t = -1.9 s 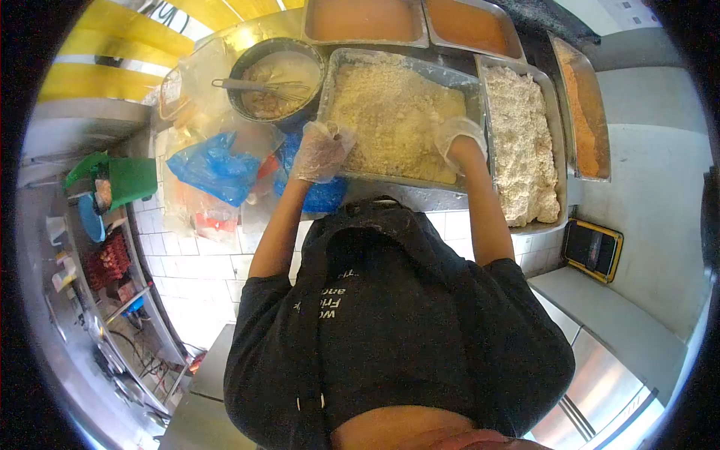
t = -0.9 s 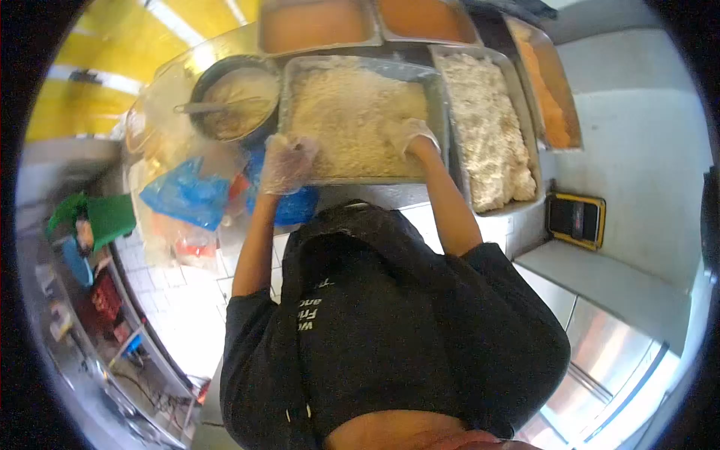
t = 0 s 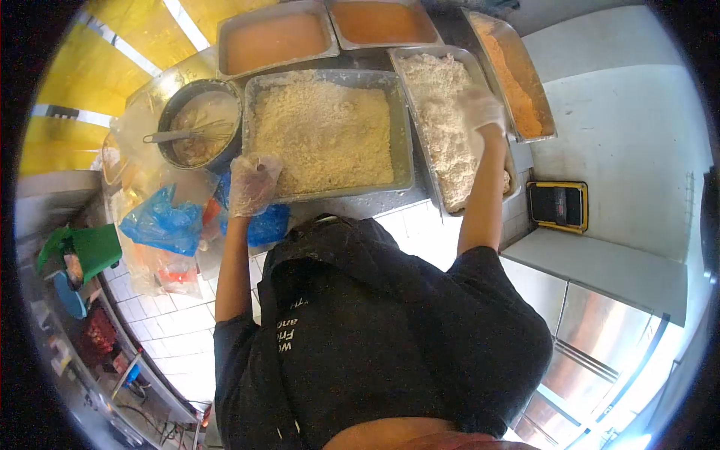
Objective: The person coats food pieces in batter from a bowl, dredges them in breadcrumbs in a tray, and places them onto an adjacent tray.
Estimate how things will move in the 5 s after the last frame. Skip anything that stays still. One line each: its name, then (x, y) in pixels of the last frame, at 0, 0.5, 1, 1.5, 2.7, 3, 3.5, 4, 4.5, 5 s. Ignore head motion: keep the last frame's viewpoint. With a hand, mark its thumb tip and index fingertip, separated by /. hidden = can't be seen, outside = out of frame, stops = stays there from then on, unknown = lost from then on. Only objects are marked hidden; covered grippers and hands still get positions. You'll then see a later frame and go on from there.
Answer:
breaded food piece: (472, 107) (445, 98) (459, 117) stops
left hand: (272, 167)/(265, 172) (271, 162)/(267, 164) (210, 147)/(201, 135) (191, 155)/(197, 149) (207, 115)/(204, 109) (219, 116)/(212, 104) (216, 119)/(213, 112) (207, 107)/(207, 98) (209, 114)/(213, 106) (224, 106)/(221, 98)
right hand: (458, 97)/(466, 93) (438, 98)/(454, 92) (365, 157)/(380, 129) (363, 156)/(379, 146) (363, 163)/(375, 142) (363, 163)/(371, 152) (360, 160)/(372, 145) stops

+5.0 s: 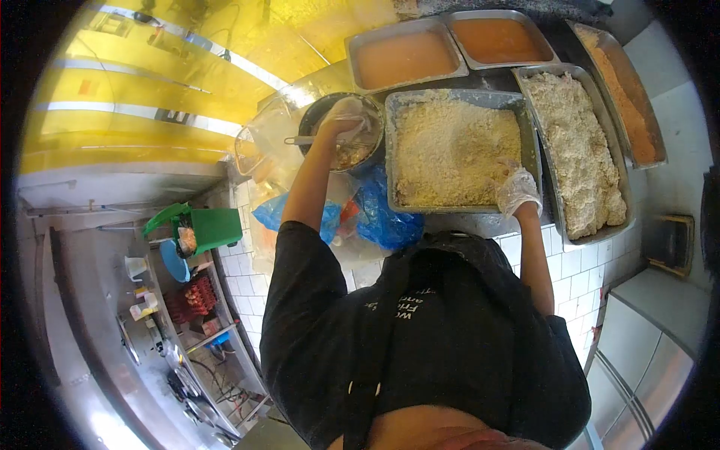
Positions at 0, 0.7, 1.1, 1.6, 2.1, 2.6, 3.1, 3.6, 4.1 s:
breaded food piece: hidden hidden hidden hidden hidden (330, 123) (338, 106) (452, 164) (464, 157)
left hand: (364, 117)/(360, 110) (340, 141)/(331, 125) (323, 136)/(320, 113) (365, 117)/(359, 115) (360, 122)/(353, 120) (335, 112)/(334, 110) (342, 104)/(349, 95) (437, 189)/(438, 184) (425, 181)/(417, 178)
right hand: (490, 181)/(501, 162) (343, 171)/(343, 162) (354, 186)/(350, 180) (461, 167)/(464, 165) (455, 169)/(461, 161) (433, 184)/(428, 161) (485, 185)/(492, 177) (482, 170)/(482, 164) (465, 162)/(467, 145)

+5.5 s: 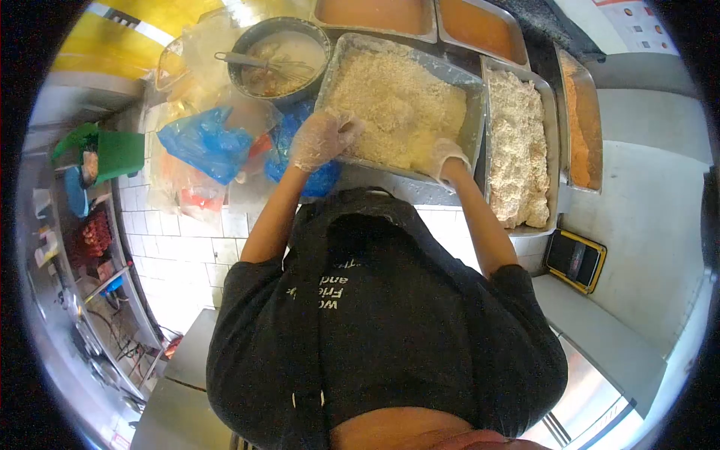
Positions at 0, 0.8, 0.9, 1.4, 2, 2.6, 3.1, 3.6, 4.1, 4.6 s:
breaded food piece: (396, 116) (426, 96) (412, 101) (430, 119) (422, 130) (438, 113) (533, 109) (507, 97) (519, 109) (519, 109)
left hand: (359, 127)/(348, 128) (357, 126)/(346, 126) (357, 126)/(348, 126) (360, 128)/(351, 128) (362, 128)/(351, 127) (366, 126)/(356, 125) (363, 126)/(355, 124) (365, 125)/(356, 124) (275, 75)/(260, 72) (273, 70)/(276, 64)
right hand: (423, 159)/(435, 145) (414, 104)/(426, 100) (404, 102)/(420, 89) (418, 127)/(424, 118) (415, 142)/(419, 130) (432, 100)/(440, 99) (526, 110)/(532, 101) (504, 96)/(517, 91) (430, 129)/(446, 115) (424, 134)/(435, 129)

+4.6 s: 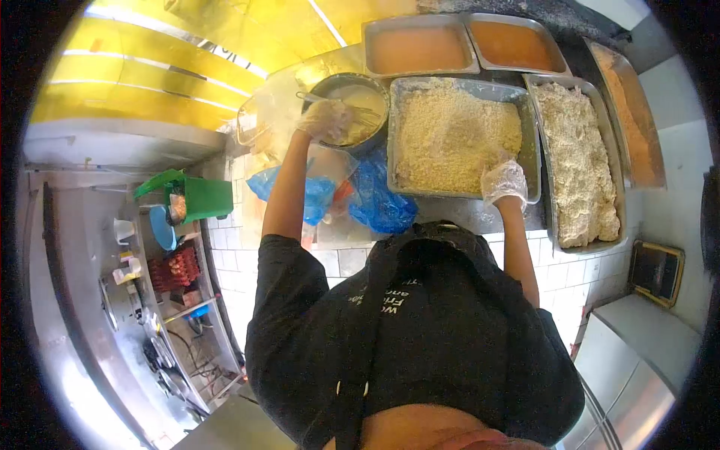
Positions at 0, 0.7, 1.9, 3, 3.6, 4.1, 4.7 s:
breaded food piece: (338, 126) (341, 110) (474, 139) (491, 139) (495, 148) (491, 129) (558, 93)
left hand: (343, 123)/(345, 116) (352, 93)/(346, 94) (434, 167)/(434, 163) (423, 159)/(418, 158) stops
right hand: (486, 164)/(496, 157) (439, 175)/(450, 148) (495, 147)/(494, 148) (486, 137)/(492, 129) (486, 150)/(491, 137) (481, 127)/(488, 121) (562, 90)/(567, 88)

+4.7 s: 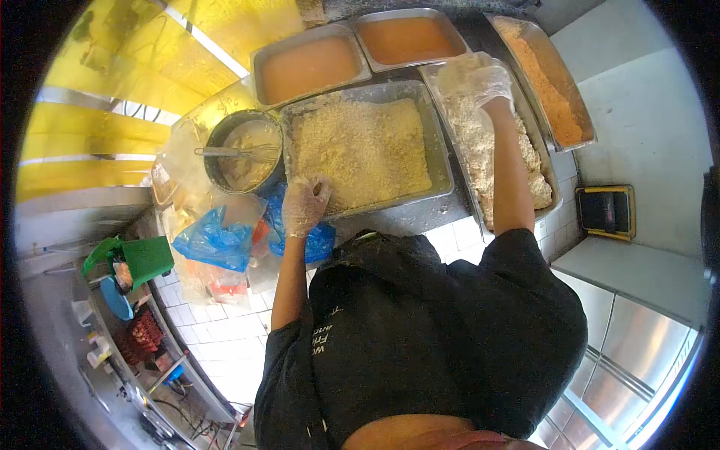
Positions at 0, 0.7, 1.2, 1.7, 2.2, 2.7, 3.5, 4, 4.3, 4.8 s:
breaded food piece: hidden hidden hidden hidden hidden (243, 169) (241, 170) (253, 165) (232, 161) (252, 114)
left hand: (325, 185)/(321, 184) (325, 187)/(316, 184) (240, 158)/(230, 164) (257, 167)/(251, 169) (255, 166)/(247, 164) (242, 166)/(240, 165) (242, 167)/(242, 167) (258, 167)/(257, 164) (239, 161)/(231, 159) (261, 111)/(254, 118)
right hand: (461, 76)/(467, 72) (438, 87)/(447, 87) (384, 172)/(398, 163) (383, 174)/(395, 167) (383, 173)/(398, 168) (382, 171)/(392, 164) (379, 173)/(390, 170) (378, 173)/(387, 164) (329, 195)/(333, 167) (380, 176)/(383, 156)

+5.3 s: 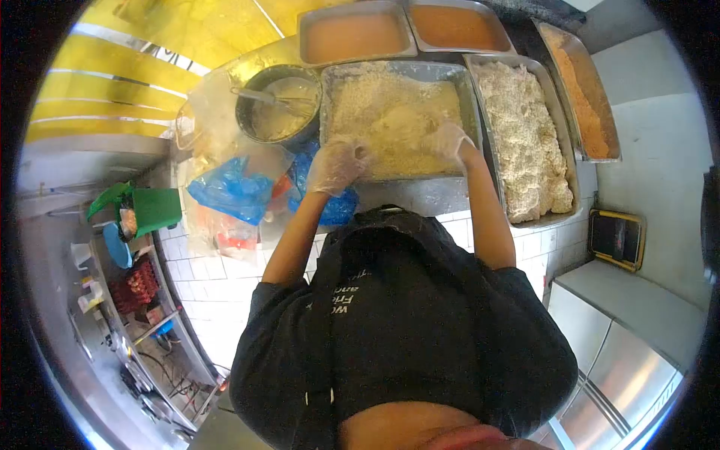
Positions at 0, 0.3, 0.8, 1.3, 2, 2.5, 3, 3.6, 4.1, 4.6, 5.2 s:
breaded food piece: (403, 121) (400, 126) (411, 120) (414, 111) (405, 112) (429, 132) (431, 119) (434, 122) (410, 111) (419, 106) (440, 121)
right hand: (424, 152)/(433, 139) (406, 140)/(411, 134) (417, 129)/(425, 121) (410, 113)/(416, 111) (392, 110)/(396, 90) (412, 129)/(414, 124) (429, 135)/(432, 133) (421, 126)/(425, 124) (421, 124)/(425, 117) (409, 99)/(413, 100) (427, 127)/(441, 127)

